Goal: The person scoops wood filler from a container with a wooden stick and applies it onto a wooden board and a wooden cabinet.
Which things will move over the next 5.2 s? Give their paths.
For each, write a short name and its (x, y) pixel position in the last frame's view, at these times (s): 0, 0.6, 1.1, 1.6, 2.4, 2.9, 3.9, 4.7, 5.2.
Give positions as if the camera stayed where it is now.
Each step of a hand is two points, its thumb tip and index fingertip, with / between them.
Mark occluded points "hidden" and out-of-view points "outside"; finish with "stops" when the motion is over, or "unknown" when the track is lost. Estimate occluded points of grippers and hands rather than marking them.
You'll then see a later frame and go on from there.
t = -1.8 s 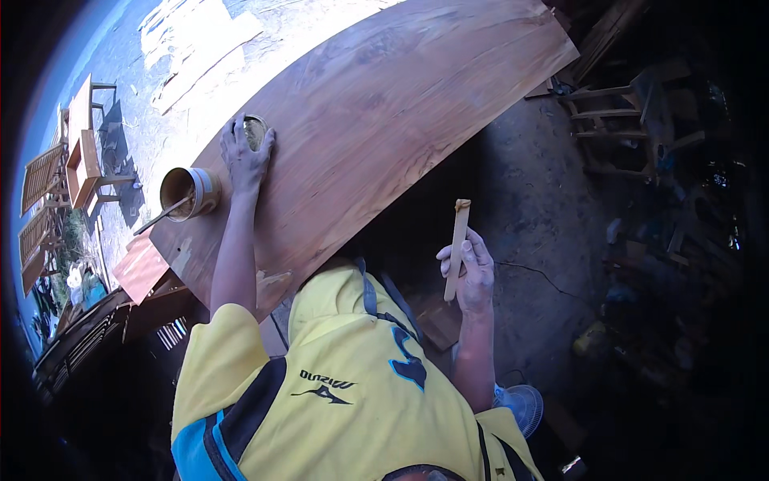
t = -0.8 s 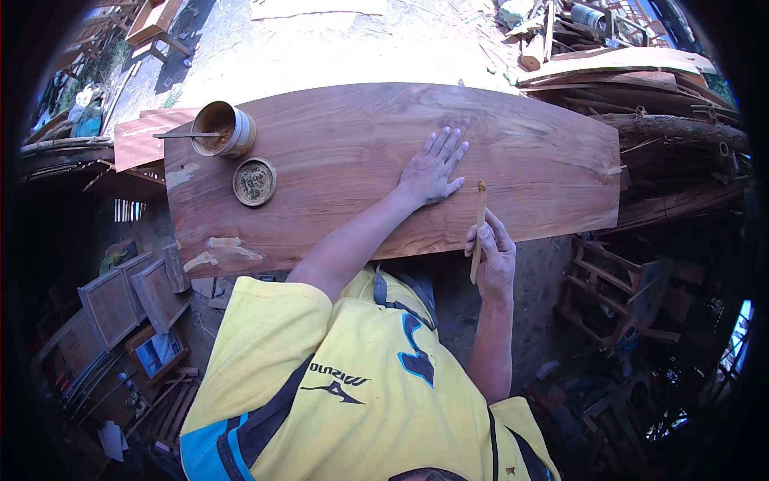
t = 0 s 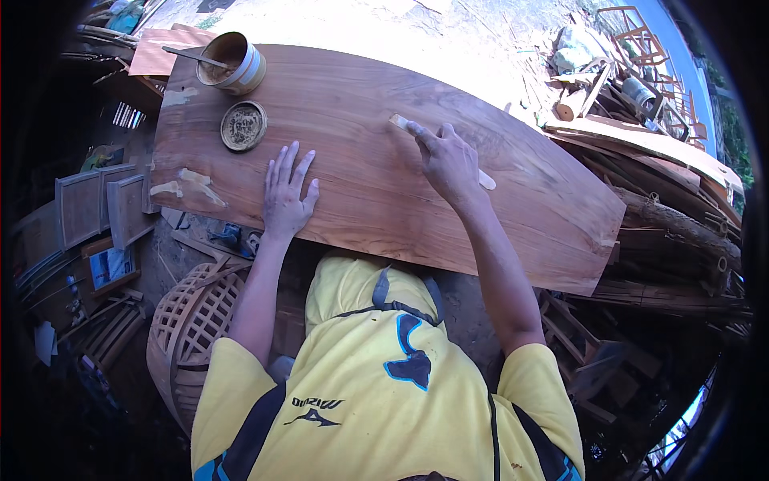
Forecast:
flat wooden applicator stick: (440, 150) (436, 146) (430, 151) (462, 164) (416, 140) (428, 150) (500, 178) (488, 183) (476, 189)
right hand: (421, 141)/(413, 125) (422, 140)/(409, 124) (413, 144)/(404, 124) (450, 161)/(440, 139) (425, 141)/(417, 132) (417, 149)/(404, 126) (480, 166)/(472, 148) (475, 176)/(467, 155) (465, 175)/(466, 158)

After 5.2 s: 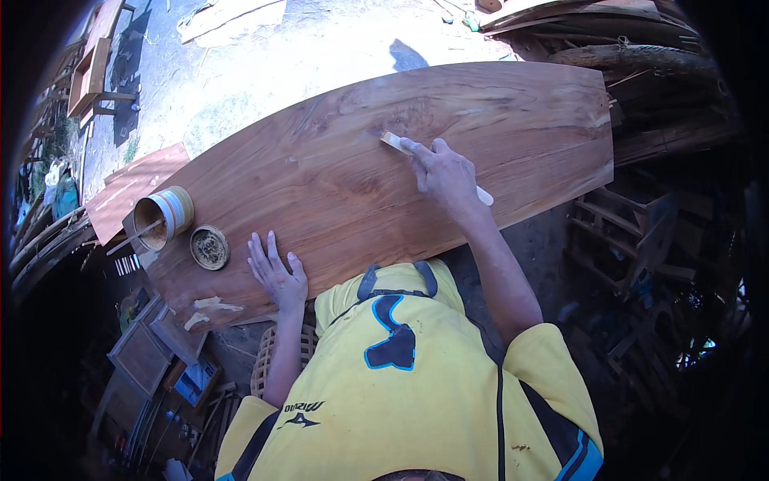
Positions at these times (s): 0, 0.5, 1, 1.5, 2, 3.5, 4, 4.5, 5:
flat wooden applicator stick: (435, 166) (356, 158) (373, 151) (398, 155) (409, 165) (282, 225) (211, 231) (208, 218) (200, 214)
round metal lid: (209, 248) (209, 248) (209, 248) (255, 226) (382, 254) stops
can of wood filler: (163, 216) (163, 216) (163, 216) (163, 216) (161, 213) (215, 208) stops
left hand: (291, 254)/(270, 233) (301, 250)/(279, 227) (306, 245)/(282, 224) (284, 223)/(232, 218) (199, 185)/(157, 210) (229, 214)/(201, 200) (167, 265)/(172, 261) stops
right hand: (416, 160)/(408, 141) (331, 160)/(321, 149) (360, 153)/(351, 142) (397, 159)/(394, 142) (411, 168)/(405, 155) (290, 231)/(274, 215) (224, 238)/(211, 225) (214, 226)/(206, 210) (204, 221)/(202, 208)

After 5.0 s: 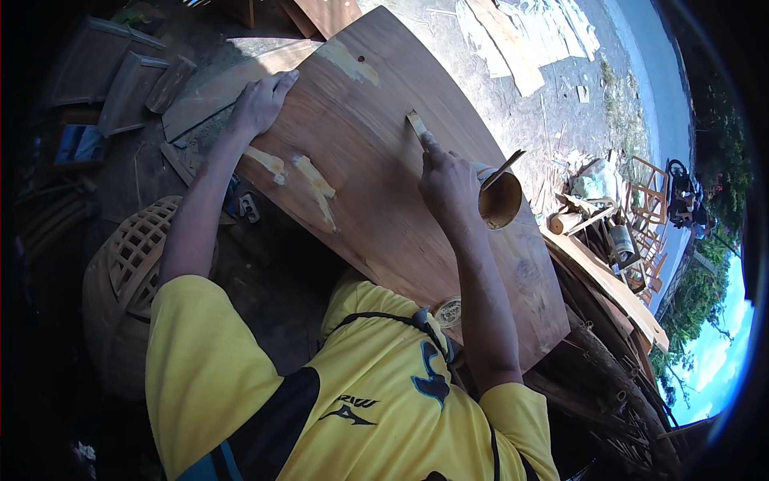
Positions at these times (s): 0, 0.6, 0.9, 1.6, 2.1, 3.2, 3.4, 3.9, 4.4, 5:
flat wooden applicator stick: (425, 139) (421, 163) (479, 259) (508, 303) (506, 303) (519, 204) (513, 207) (517, 207) (508, 213) (508, 249)
left hand: (292, 73)/(287, 75) (294, 68)/(283, 74) (362, 157)/(367, 115) (399, 247)/(409, 208) (374, 281)/(413, 253) (374, 276)/(404, 260) (372, 277)/(404, 261) (372, 278)/(407, 262) (374, 280)/(413, 258) (372, 283)/(414, 262)
right hand: (428, 152)/(427, 136) (427, 180)/(424, 155) (475, 284)/(484, 258) (501, 314)/(511, 297) (510, 305)/(513, 289) (508, 203)/(506, 201) (503, 204)/(501, 200) (524, 215)/(515, 203) (513, 210)/(502, 195) (517, 241)/(499, 238)

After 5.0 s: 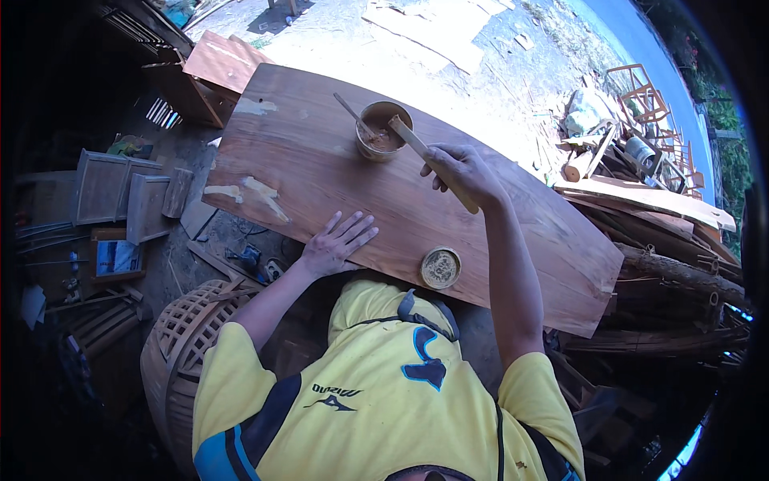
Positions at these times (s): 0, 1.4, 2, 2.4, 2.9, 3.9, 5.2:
flat wooden applicator stick: (434, 165) (593, 329) (598, 302) (606, 282) (602, 285) (602, 267) (584, 265)
left hand: (359, 273)/(378, 232) (535, 201)/(542, 176) (545, 188)/(531, 183) (543, 186)/(531, 184) (544, 187)/(532, 184) (548, 234)/(558, 210) (508, 227)/(507, 201)
right hand: (431, 150)/(423, 161) (590, 333)/(594, 327) (596, 307)/(601, 298) (603, 287)/(608, 276) (600, 280)/(602, 269) (598, 262)/(599, 249) (585, 269)/(586, 256)

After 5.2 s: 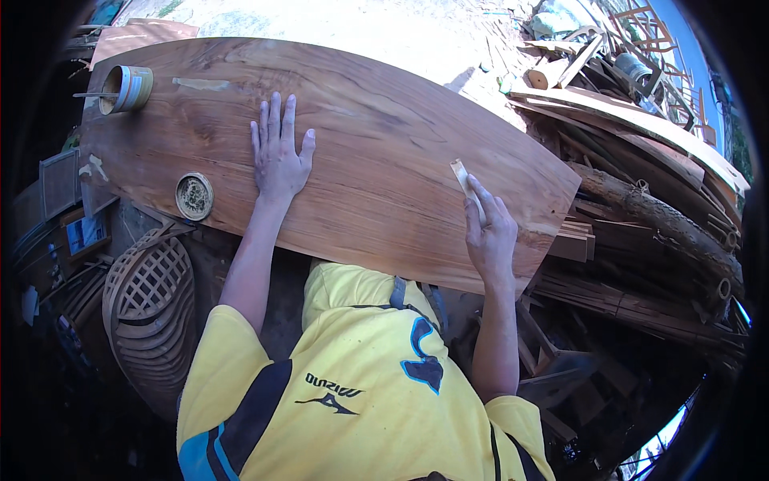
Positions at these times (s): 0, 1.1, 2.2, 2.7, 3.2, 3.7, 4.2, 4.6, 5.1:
flat wooden applicator stick: (470, 192) (467, 173) (409, 263) (396, 286) (239, 237) (235, 218) (237, 220) (247, 229) (229, 221)
round metal lid: (193, 196) (193, 196) (178, 178) (159, 171) stops
left hand: (312, 132)/(293, 96) (379, 193)/(375, 147) (203, 186)/(184, 154) (277, 239)/(257, 206) (193, 214)/(172, 199) (196, 214)/(185, 194) (195, 215)/(185, 194) (196, 215)/(186, 194) (189, 213)/(181, 193)
right hand: (472, 200)/(475, 175) (467, 173)/(469, 155) (420, 239)/(419, 222) (403, 267)/(402, 250) (245, 246)/(236, 226) (243, 232)/(234, 213) (237, 227)/(239, 214) (244, 234)/(240, 214) (234, 234)/(232, 214)

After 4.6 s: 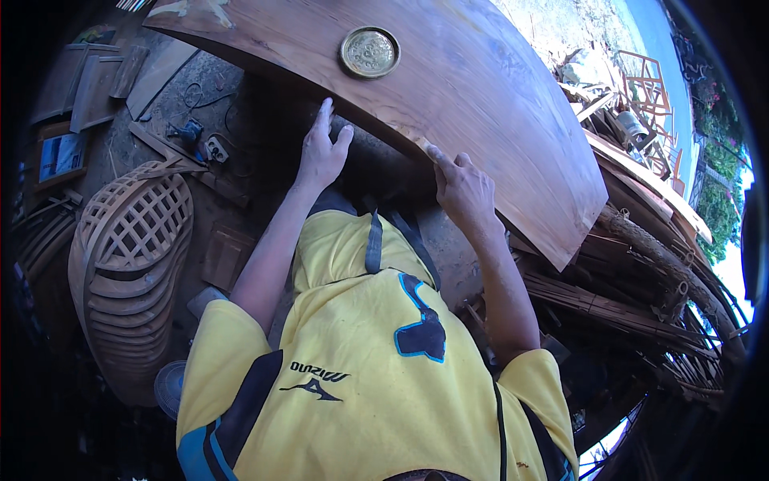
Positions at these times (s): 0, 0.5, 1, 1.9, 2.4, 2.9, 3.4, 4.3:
flat wooden applicator stick: (439, 162) (419, 148) (426, 144) (408, 112) (447, 153) (463, 163) (409, 79) (400, 70)
round metal lid: (370, 53) (370, 53) (370, 53) (370, 53) (370, 53) (325, 25) (289, 4) (288, 2)
left hand: (347, 127)/(327, 99) (333, 121)/(317, 96) (293, 101)/(267, 72) (272, 90)/(272, 47) (276, 79)/(284, 39) (335, 49)/(327, 7) (312, 18)/outside (310, 23)/outside
right hand: (436, 166)/(428, 145) (429, 162)/(421, 141) (428, 150)/(421, 132) (408, 118)/(405, 97) (443, 161)/(447, 141) (460, 172)/(467, 153) (403, 79)/(402, 61) (382, 54)/(371, 37)

